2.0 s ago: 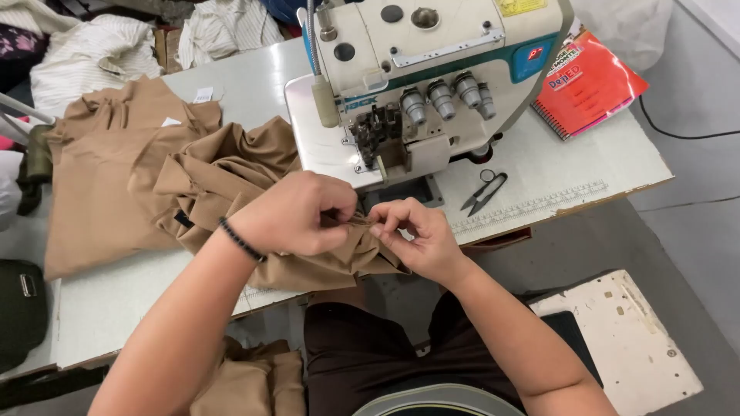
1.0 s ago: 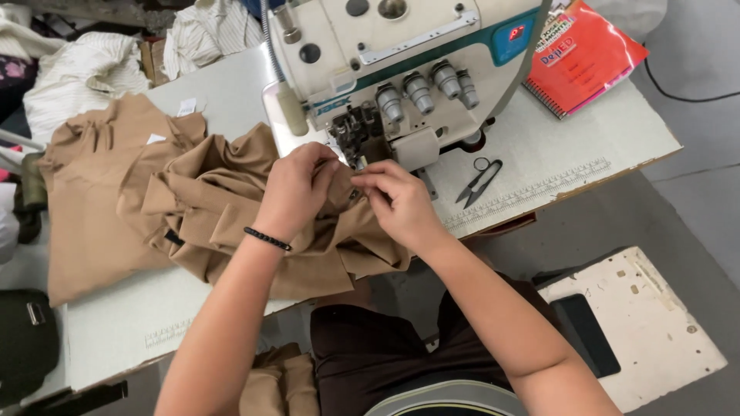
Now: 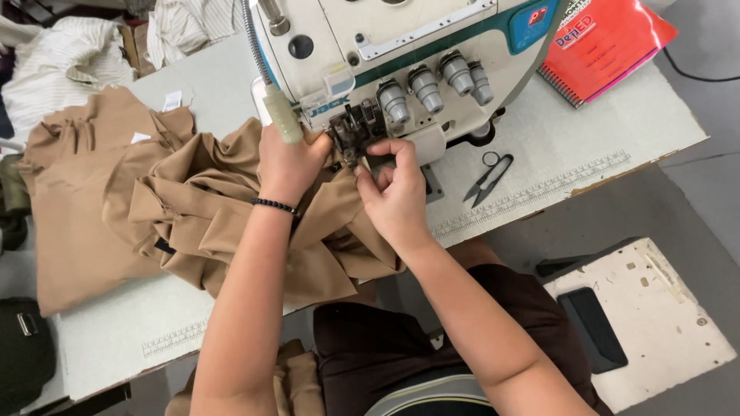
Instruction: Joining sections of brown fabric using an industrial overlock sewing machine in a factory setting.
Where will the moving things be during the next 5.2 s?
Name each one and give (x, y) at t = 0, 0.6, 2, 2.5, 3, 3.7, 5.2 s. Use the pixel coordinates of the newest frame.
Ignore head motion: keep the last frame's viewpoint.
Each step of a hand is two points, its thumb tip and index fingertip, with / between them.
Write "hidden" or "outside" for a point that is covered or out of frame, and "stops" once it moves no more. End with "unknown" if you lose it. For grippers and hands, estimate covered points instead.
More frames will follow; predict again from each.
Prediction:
crumpled brown fabric garment: (237, 208) (255, 211) (252, 218) (250, 220) (238, 219) stops
left hand: (318, 141)/(305, 139) (328, 242)/(313, 210) (340, 182)/(331, 166) (345, 170)/(345, 167) (344, 167)/(341, 166) (326, 144)/(316, 145) (300, 122)/(297, 117)
right hand: (363, 169)/(376, 153) (370, 230)/(367, 212) (382, 225)/(393, 214) (377, 230)/(380, 229) (384, 228)/(382, 215) (370, 190)/(361, 183) (403, 209)/(395, 201)

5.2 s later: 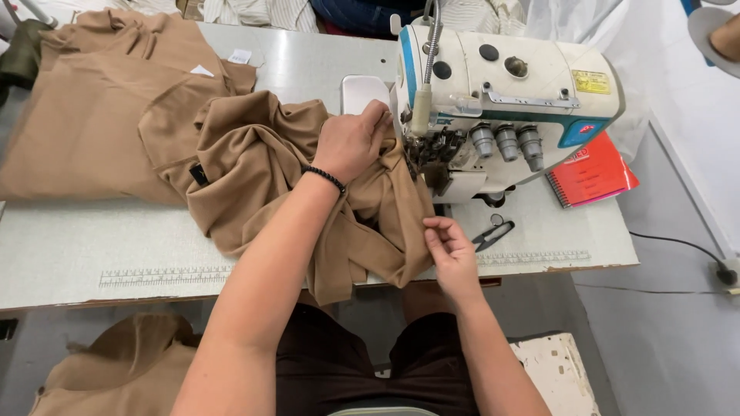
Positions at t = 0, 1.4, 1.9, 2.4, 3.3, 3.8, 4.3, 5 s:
crumpled brown fabric garment: (283, 179) (281, 222) (306, 232) (310, 242) (326, 244) (306, 193) (314, 222) (273, 202)
left hand: (382, 125)/(381, 119) (134, 348)/(169, 294) (271, 365)/(297, 305) (237, 280)/(279, 237) (285, 276)/(320, 250) (351, 258)/(357, 248) (238, 309)/(235, 300) (143, 242)/(157, 239)
right hand: (431, 231)/(427, 222) (390, 239)/(371, 223) (348, 313)/(342, 292) (386, 366)/(382, 364) (352, 304)/(362, 271) (417, 128)/(421, 100) (341, 52)/(359, 14) (344, 120)/(334, 86)

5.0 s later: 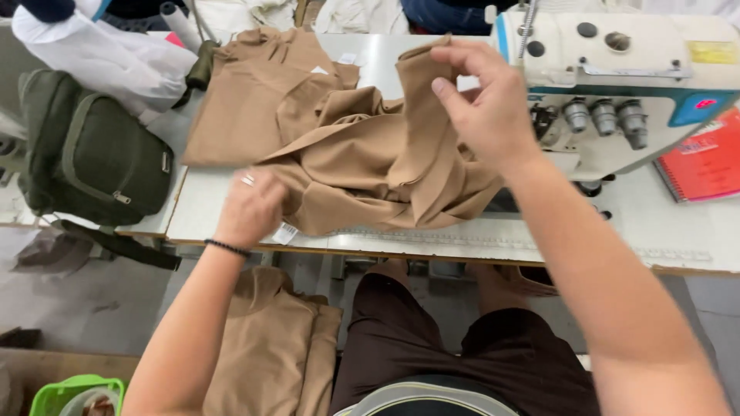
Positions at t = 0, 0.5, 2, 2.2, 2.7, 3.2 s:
crumpled brown fabric garment: (370, 162) (355, 162) (379, 194) (372, 193) (392, 189) (390, 187)
left hand: (270, 194)/(280, 193) (276, 242)/(281, 240) (195, 275)/(193, 279) (240, 284)/(232, 283) (319, 276)/(316, 277) (320, 278)/(318, 288)
right hand: (436, 85)/(430, 57) (180, 14)/outside (356, 288)/(348, 260) (370, 262)/(357, 242) (333, 280)/(340, 253) (340, 279)/(355, 253)

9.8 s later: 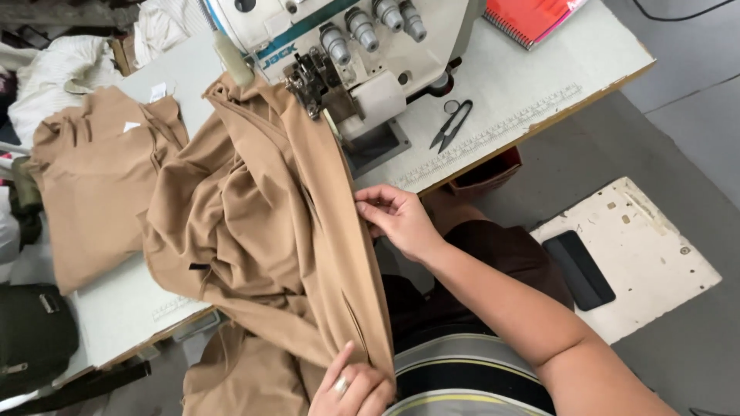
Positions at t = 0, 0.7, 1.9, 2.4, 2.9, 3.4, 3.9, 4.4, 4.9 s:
crumpled brown fabric garment: (272, 220) (275, 222) (253, 193) (253, 192) (257, 194) (258, 195) (260, 194) (260, 192) (249, 191)
left hand: (376, 383)/(387, 384) (362, 380)/(370, 395) (333, 273)/(339, 268) (345, 271)/(349, 269) (358, 266)/(357, 262) (345, 267)/(348, 265) (354, 268)/(353, 264) (367, 275)/(362, 271) (356, 216)/(351, 213)
right hand: (358, 208)/(354, 199) (364, 243)/(376, 250) (342, 187)/(348, 176) (342, 158)/(350, 151) (358, 221)/(369, 199) (358, 210)/(364, 206) (356, 207)/(350, 213) (357, 215)/(374, 218) (339, 174)/(358, 163)

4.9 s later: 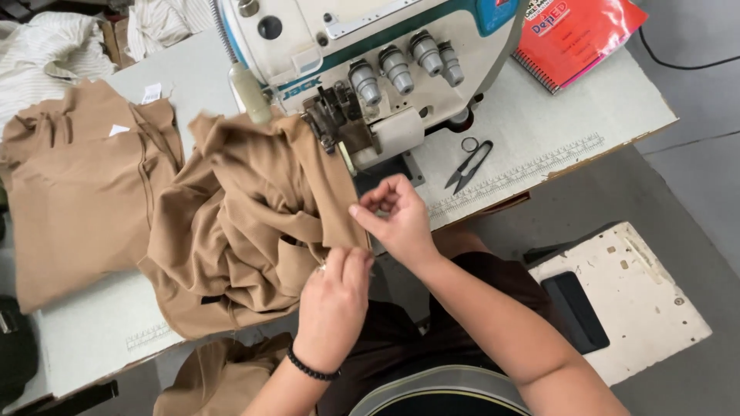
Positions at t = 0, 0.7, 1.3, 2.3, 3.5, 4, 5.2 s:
crumpled brown fabric garment: (254, 225) (242, 215) (229, 205) (237, 188) (228, 205) (233, 206) (244, 205)
left hand: (371, 260)/(365, 257) (345, 180)/(335, 183) (331, 187)/(320, 165) (319, 156)/(328, 157) (326, 167)/(332, 159) (333, 173)/(337, 166) (345, 184)/(346, 169)
right hand: (354, 210)/(375, 200) (314, 265)/(310, 258) (344, 196)/(366, 176) (343, 202)/(362, 162) (343, 200)/(357, 160) (349, 203)/(365, 189) (349, 202)/(357, 201)

